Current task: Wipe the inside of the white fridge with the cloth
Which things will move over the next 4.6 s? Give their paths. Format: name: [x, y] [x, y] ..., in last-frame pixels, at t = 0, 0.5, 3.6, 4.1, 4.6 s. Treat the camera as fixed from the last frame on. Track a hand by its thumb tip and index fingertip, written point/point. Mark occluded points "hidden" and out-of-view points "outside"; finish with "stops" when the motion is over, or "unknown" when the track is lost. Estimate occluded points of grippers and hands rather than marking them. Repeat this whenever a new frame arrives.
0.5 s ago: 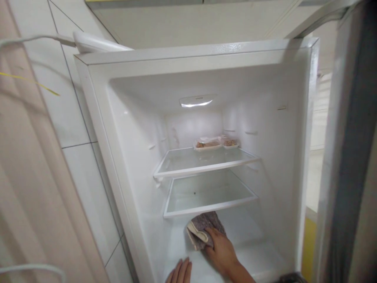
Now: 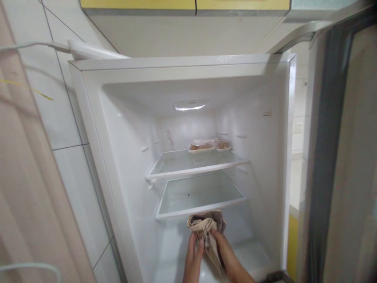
gray and beige cloth: [207, 230] [185, 234] [171, 197] [167, 211] [169, 206]
left hand: [200, 240]/[196, 231] [187, 249]/[188, 236] [176, 200]/[175, 193] [175, 219]/[178, 210] unknown
right hand: [210, 231]/[201, 230] [212, 246]/[210, 234] [222, 259]/[215, 247] [223, 254]/[216, 246] [237, 239]/[233, 230]

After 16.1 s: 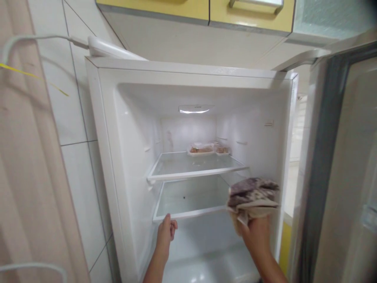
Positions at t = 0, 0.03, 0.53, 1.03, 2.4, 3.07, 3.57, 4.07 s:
gray and beige cloth: [252, 199] [241, 195] [225, 171] [219, 175] [171, 200] [217, 185] [183, 182] [170, 194]
right hand: [239, 210]/[239, 200] [236, 208]/[236, 196] [220, 178]/[216, 172] [211, 176]/[212, 176] [165, 211]/[164, 202] [209, 187]/[213, 181] [176, 187]/[180, 184] [160, 205]/[163, 198]

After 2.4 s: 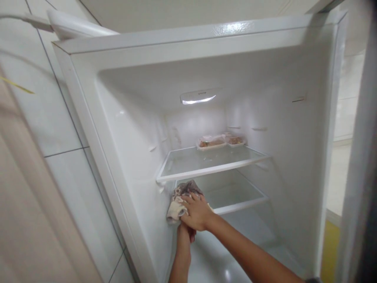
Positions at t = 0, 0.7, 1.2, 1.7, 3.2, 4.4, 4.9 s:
gray and beige cloth: [185, 200] [233, 179] [196, 179] [183, 192] [179, 192] hidden [175, 169]
right hand: [180, 213]/[178, 202] [225, 182]/[229, 175] [189, 184]/[193, 181] [174, 206]/[177, 198] [240, 189]/[238, 187] stops

